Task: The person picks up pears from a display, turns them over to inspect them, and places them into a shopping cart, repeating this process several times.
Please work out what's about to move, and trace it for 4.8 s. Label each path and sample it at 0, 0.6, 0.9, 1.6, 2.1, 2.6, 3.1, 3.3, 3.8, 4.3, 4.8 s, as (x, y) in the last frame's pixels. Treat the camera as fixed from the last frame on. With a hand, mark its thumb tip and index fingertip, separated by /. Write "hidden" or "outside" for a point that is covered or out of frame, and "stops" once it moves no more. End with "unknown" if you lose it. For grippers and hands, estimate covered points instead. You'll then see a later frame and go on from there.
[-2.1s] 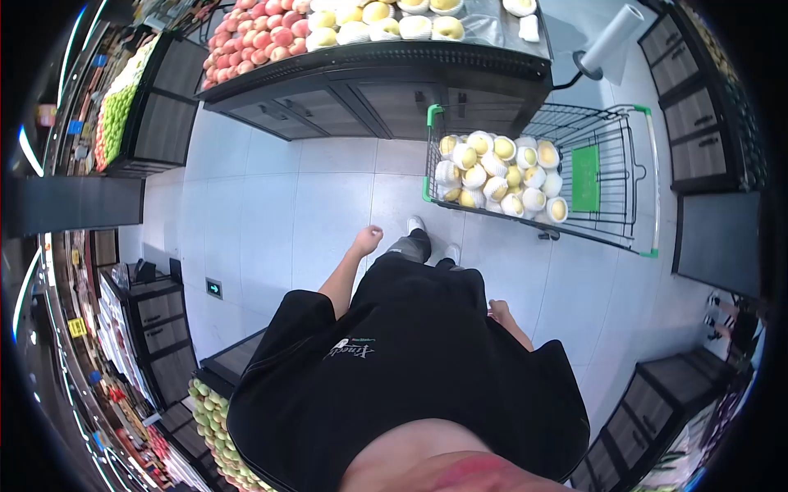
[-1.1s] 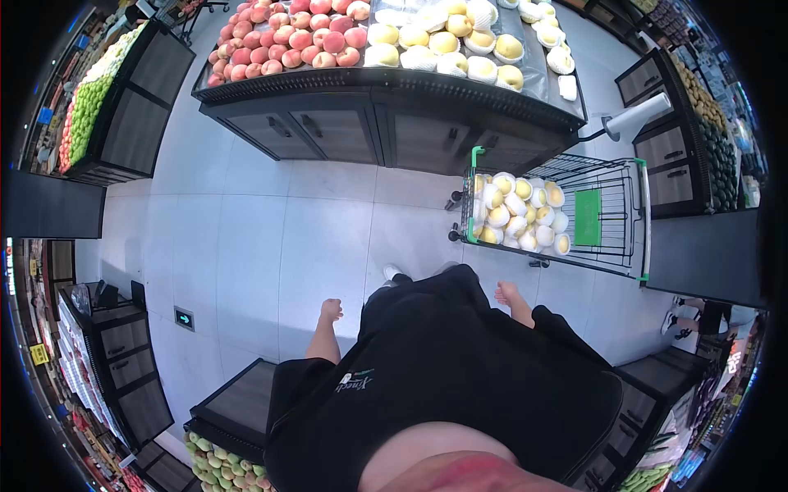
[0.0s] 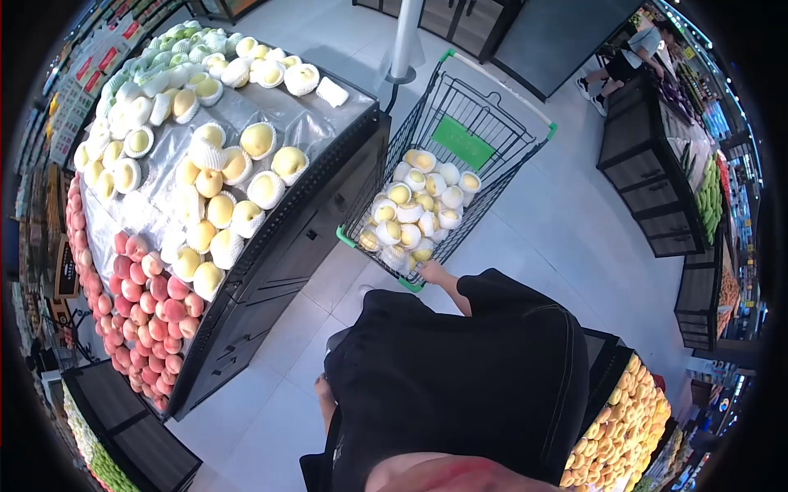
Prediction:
yellow pear in white foam net: (207, 154) (207, 154) (207, 154) (212, 136) (209, 159) (164, 240) (151, 267) (144, 291) (169, 264) (196, 219) (248, 194)
left hand: (323, 371)/(325, 370) (297, 362)/(300, 362) (295, 372)/(298, 373) (288, 358)/(292, 357) (247, 329)/(257, 328) (177, 248)/(135, 248) (153, 278)/(134, 267) (127, 318)/(131, 275) (157, 289)/(147, 268) (182, 236)/(158, 208) (137, 151)/(139, 122)
right hand: (418, 269)/(423, 275) (412, 258)/(418, 255) (297, 139)/(301, 132) (210, 118)/(204, 123) (203, 148)/(195, 139) (146, 231)/(151, 214) (138, 259)/(138, 245) (141, 255)/(137, 253) (160, 259)/(162, 249) (186, 208)/(184, 206) (252, 169)/(232, 175)

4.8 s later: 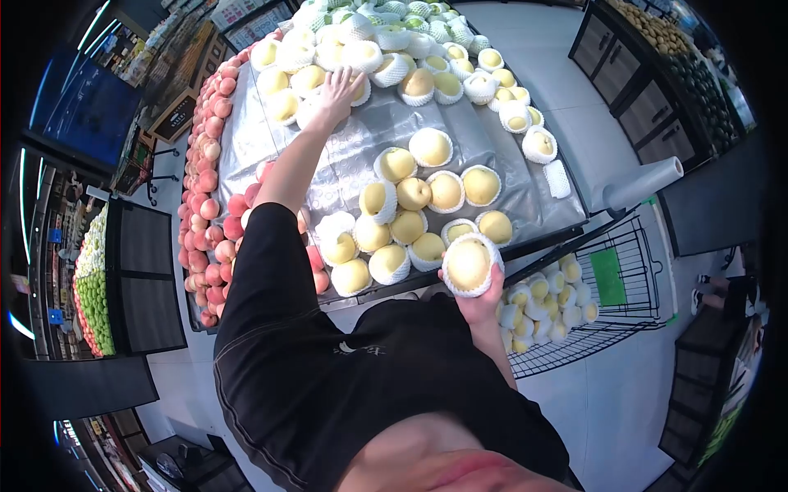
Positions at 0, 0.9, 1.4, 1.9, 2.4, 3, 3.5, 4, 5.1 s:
yellow pear in white foam net: (470, 264) (502, 243) (510, 230) (497, 232) (462, 229) (425, 229) (391, 237) (419, 250) (563, 450)
yellow pear in white foam net: (353, 89) (353, 89) (352, 103) (353, 114) (355, 113) (332, 184) (360, 206) (354, 243) (525, 394)
pale pear in white foam net: (309, 114) (311, 115) (346, 177) (346, 177) (346, 177) (346, 177) (346, 177) (346, 177) hidden
left hand: (343, 99)/(363, 71) (347, 112)/(368, 78) (353, 123)/(370, 84) (353, 137)/(360, 96) (350, 134)/(345, 96) (263, 227)/(295, 173) (337, 241)/(284, 199) (288, 242)/(338, 216) (540, 424)/(563, 426)
right hand: (501, 262)/(471, 241) (530, 236)/(503, 222) (535, 225)/(509, 210) (520, 224)/(496, 212) (487, 218)/(460, 206) (454, 214)/(419, 205) (417, 222)/(390, 211) (465, 245)/(421, 220) (572, 442)/(567, 428)

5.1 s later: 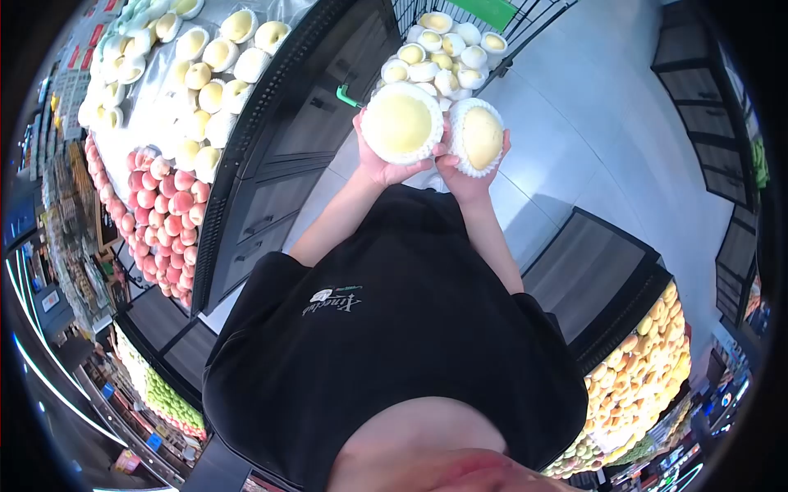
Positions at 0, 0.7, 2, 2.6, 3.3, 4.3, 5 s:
yellow pear in white foam net: (477, 137) (464, 71) (455, 56) stops
yellow pear in white foam net: (401, 123) (408, 76) (432, 41) stops
left hand: (360, 110)/(432, 102) (382, 58)/(413, 61) (437, 50)/(441, 28) (397, 82)/(387, 72) (399, 248)/(413, 253) (463, 247)/(462, 252) (420, 182)/(422, 183)
right hand: (507, 131)/(458, 107) (487, 58)/(455, 58) (453, 66)/(451, 42) (463, 59)/(464, 48) (510, 139)/(514, 142) (567, 160)/(569, 164) (503, 94)/(506, 100)

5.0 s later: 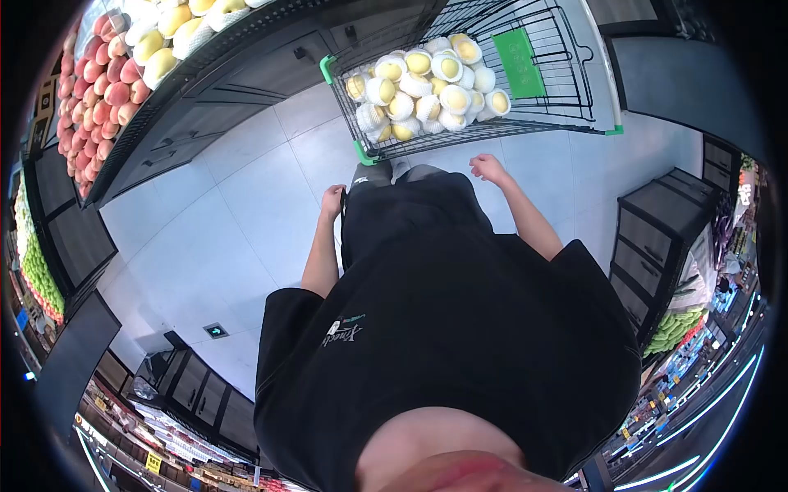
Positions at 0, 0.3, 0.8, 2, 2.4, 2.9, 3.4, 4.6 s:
speckled yellow pear in white foam net: hidden hidden hidden (459, 57) (463, 35) (457, 63) (420, 171) (274, 267)
greenish-yellow pear in white foam net: hidden hidden hidden (481, 81) (489, 76) (531, 47) (533, 64) (242, 248)
left hand: (343, 186)/(344, 186) (329, 193)/(331, 195) (392, 126)/(396, 134) (475, 62)/(476, 41) (494, 32)/(474, 21) (486, 47)/(481, 23) (413, 283)/(433, 151) (249, 365)/(229, 291)
right hand: (470, 159)/(469, 165) (486, 131)/(481, 132) (499, 97)/(501, 87) (482, 91)/(476, 67) (489, 84)/(490, 62) (561, 48)/(525, 34) (611, 87)/(508, 54) (266, 294)/(212, 252)

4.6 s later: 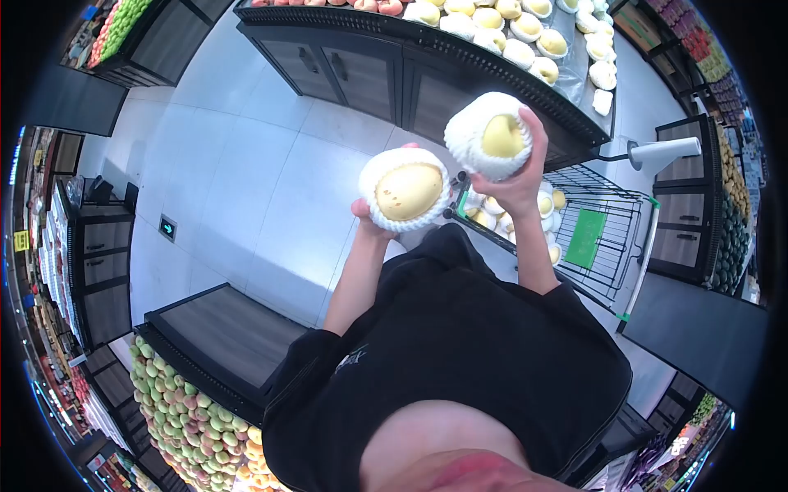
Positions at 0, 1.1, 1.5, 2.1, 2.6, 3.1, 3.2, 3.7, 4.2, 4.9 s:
speckled yellow pear in white foam net: (405, 188) (390, 8) outside outside stops
greenish-yellow pear in white foam net: (490, 135) (458, 9) (480, 6) outside outside outside stops
left hand: (358, 207)/(415, 147) outside outside outside outside outside outside (398, 84)/(401, 86) (397, 120)/(394, 120) (386, 158)/(381, 159)
right hand: (470, 172)/(523, 111) (480, 12)/outside (500, 11)/outside outside outside outside outside (454, 190)/(454, 190) (417, 249)/(415, 253) (430, 291)/(425, 293)

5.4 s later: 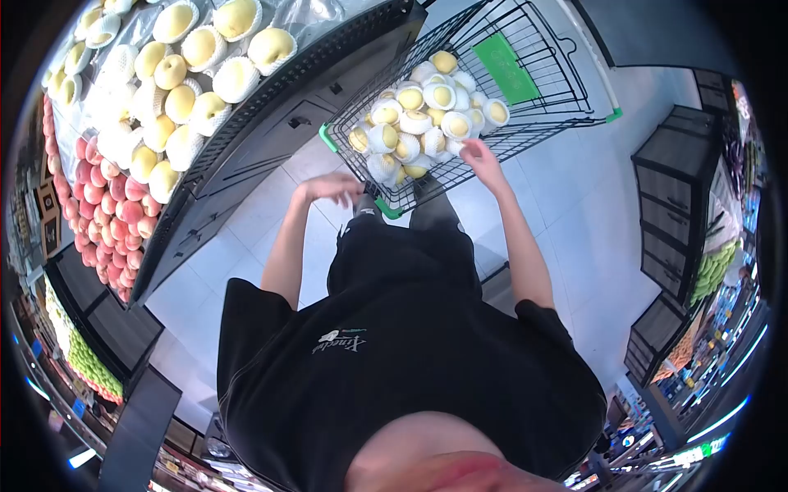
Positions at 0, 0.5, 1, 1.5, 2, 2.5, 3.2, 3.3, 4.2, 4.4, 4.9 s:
yellow pear in white foam net: (440, 95) (438, 93) (435, 94) (447, 93) (311, 330) (249, 355) outside outside outside stops
yellow pear in white foam net: (385, 113) (386, 112) (384, 119) (378, 110) (281, 376) (261, 392) (215, 70) (262, 20) (306, 16) stops
left hand: (361, 187)/(358, 191) (386, 114)/(389, 93) (395, 120)/(391, 96) (389, 114)/(367, 96) (256, 388)/(258, 383) (239, 398)/(233, 396) (220, 85)/(190, 54) (264, 37)/(242, 6) (254, 95)/(258, 71) (260, 196)/(267, 191) (275, 212)/(277, 205)
right hand: (461, 154)/(463, 142) (437, 105)/(435, 78) (432, 107)/(430, 82) (463, 84)/(441, 79) (301, 321)/(261, 351) (236, 345)/(219, 371) (288, 3)/outside outside (315, 101)/(324, 81) (362, 222)/(363, 214) (396, 294)/(396, 292)

